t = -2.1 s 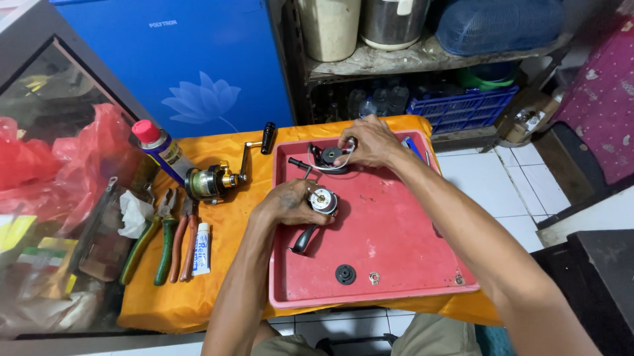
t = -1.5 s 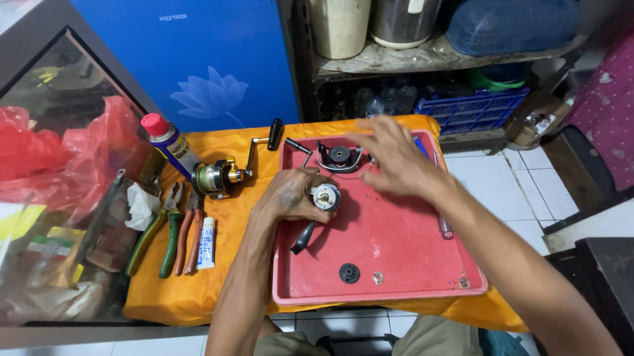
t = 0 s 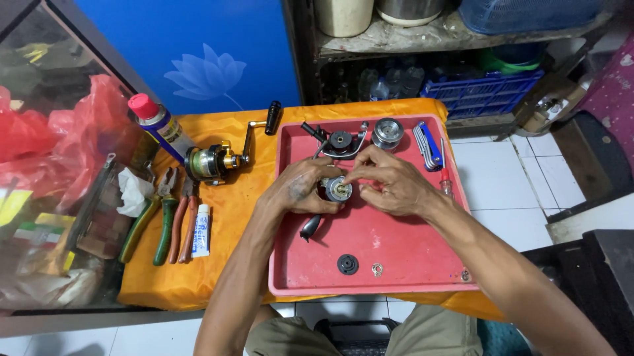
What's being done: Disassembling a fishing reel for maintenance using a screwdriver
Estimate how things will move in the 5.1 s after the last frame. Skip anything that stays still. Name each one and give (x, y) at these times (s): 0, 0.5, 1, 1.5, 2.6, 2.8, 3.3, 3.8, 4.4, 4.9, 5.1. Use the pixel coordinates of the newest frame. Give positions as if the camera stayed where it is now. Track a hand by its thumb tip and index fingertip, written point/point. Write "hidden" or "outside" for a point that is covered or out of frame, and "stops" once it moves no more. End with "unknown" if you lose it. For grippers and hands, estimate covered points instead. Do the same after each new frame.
right hand: (363, 189)/(349, 182) (361, 190)/(344, 183) (362, 188)/(344, 184) (356, 197)/(341, 192) (348, 202)/(340, 198) (343, 203)/(337, 197) (354, 199)/(334, 190) (354, 192)/(339, 180) (343, 205)/(333, 196) (355, 193)/(338, 180) (354, 196)/(345, 186)

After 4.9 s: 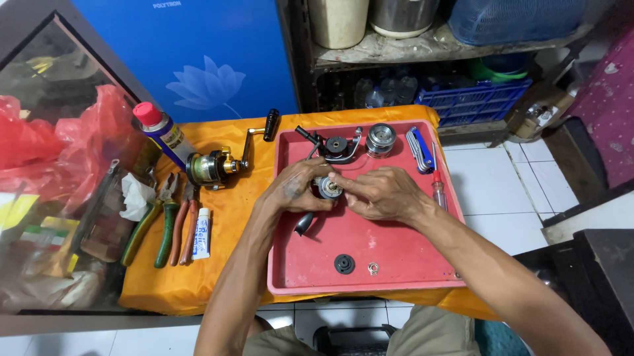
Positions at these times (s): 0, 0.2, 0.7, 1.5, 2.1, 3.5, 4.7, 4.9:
right hand: (350, 194)/(334, 182) (349, 197)/(340, 188) (343, 207)/(329, 198) (345, 208)/(327, 199) (353, 192)/(340, 178) (349, 197)/(335, 186) (348, 200)/(331, 185) (351, 198)/(342, 195)

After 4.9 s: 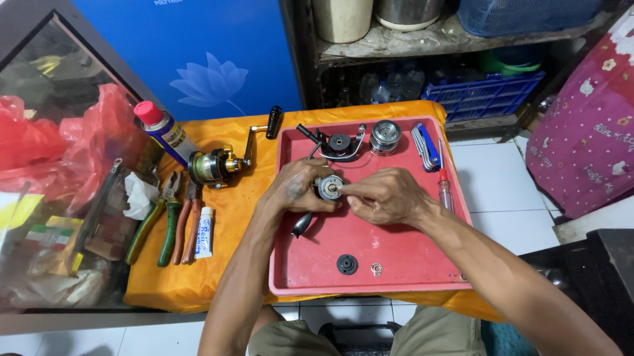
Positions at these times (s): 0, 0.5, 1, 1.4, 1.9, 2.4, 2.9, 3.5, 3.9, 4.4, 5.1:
gray spinning reel body with crank handle: (328, 189) (327, 188) (326, 189) (325, 185) (323, 182) (320, 174) (313, 147) (313, 139) (337, 126) (347, 116) (347, 122)
left hand: (335, 209)/(332, 186) (332, 201)/(329, 187) (332, 207)/(331, 186) (331, 206)/(330, 182) (332, 200)/(334, 173) (335, 190)/(330, 161) (331, 155)/(312, 123) (271, 133)/(281, 116) (243, 135)/(255, 117) (295, 142)/(261, 119) (291, 129)/(288, 129)
right hand: (351, 197)/(342, 194) (333, 217)/(320, 192) (346, 196)/(339, 190) (348, 203)/(340, 195) (349, 198)/(334, 182) (349, 194)/(337, 174) (325, 213)/(334, 149) (333, 188)/(320, 192) (354, 186)/(346, 190) (401, 152)/(390, 168) (418, 123)/(403, 141)

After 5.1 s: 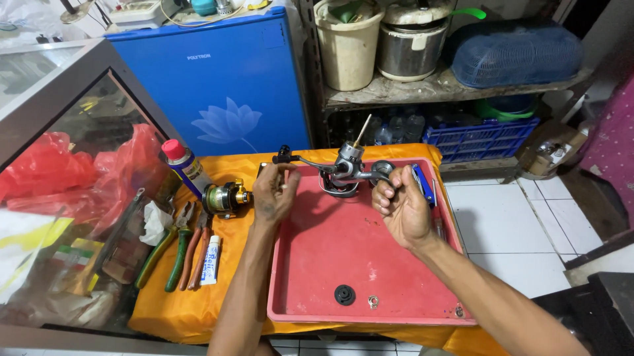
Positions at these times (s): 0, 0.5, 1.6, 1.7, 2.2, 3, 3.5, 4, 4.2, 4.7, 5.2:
gray spinning reel body with crank handle: (347, 165) (338, 173) (373, 183) (369, 180) (361, 195) (360, 220) (358, 220) (338, 221) (319, 217) (291, 217) (309, 217)
left hand: (297, 169)/(295, 169) (306, 186)/(285, 176) (322, 196)/(307, 196) (323, 191)/(309, 191) (310, 186)/(303, 196) (328, 244)/(309, 213) (257, 196)/(276, 213) (308, 214)/(349, 230) (309, 236)/(318, 189) (315, 211)/(320, 223) (325, 228)/(288, 186)
right hand: (410, 167)/(398, 183) (399, 173)/(388, 191) (416, 190)/(413, 222) (393, 209)/(398, 238) (378, 257)/(388, 277) (388, 281)/(383, 302) (376, 308)/(372, 317) (351, 306)/(348, 309) (357, 290)/(339, 298) (339, 258)/(362, 220) (347, 226)/(341, 216)

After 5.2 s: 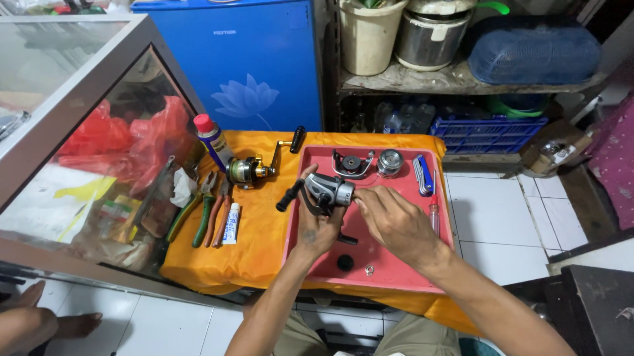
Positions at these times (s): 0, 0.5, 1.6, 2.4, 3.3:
gray spinning reel body with crank handle: (329, 192) (333, 191) (337, 195) (333, 195) (341, 196)
left hand: (340, 202)/(312, 164) (341, 203)/(317, 163) (345, 208)/(328, 168) (339, 210)/(321, 168) (348, 206)/(332, 172)
right hand: (360, 202)/(356, 193) (364, 207)/(358, 200) (364, 209)/(372, 212) (360, 208)/(365, 206) (368, 205)/(362, 218)

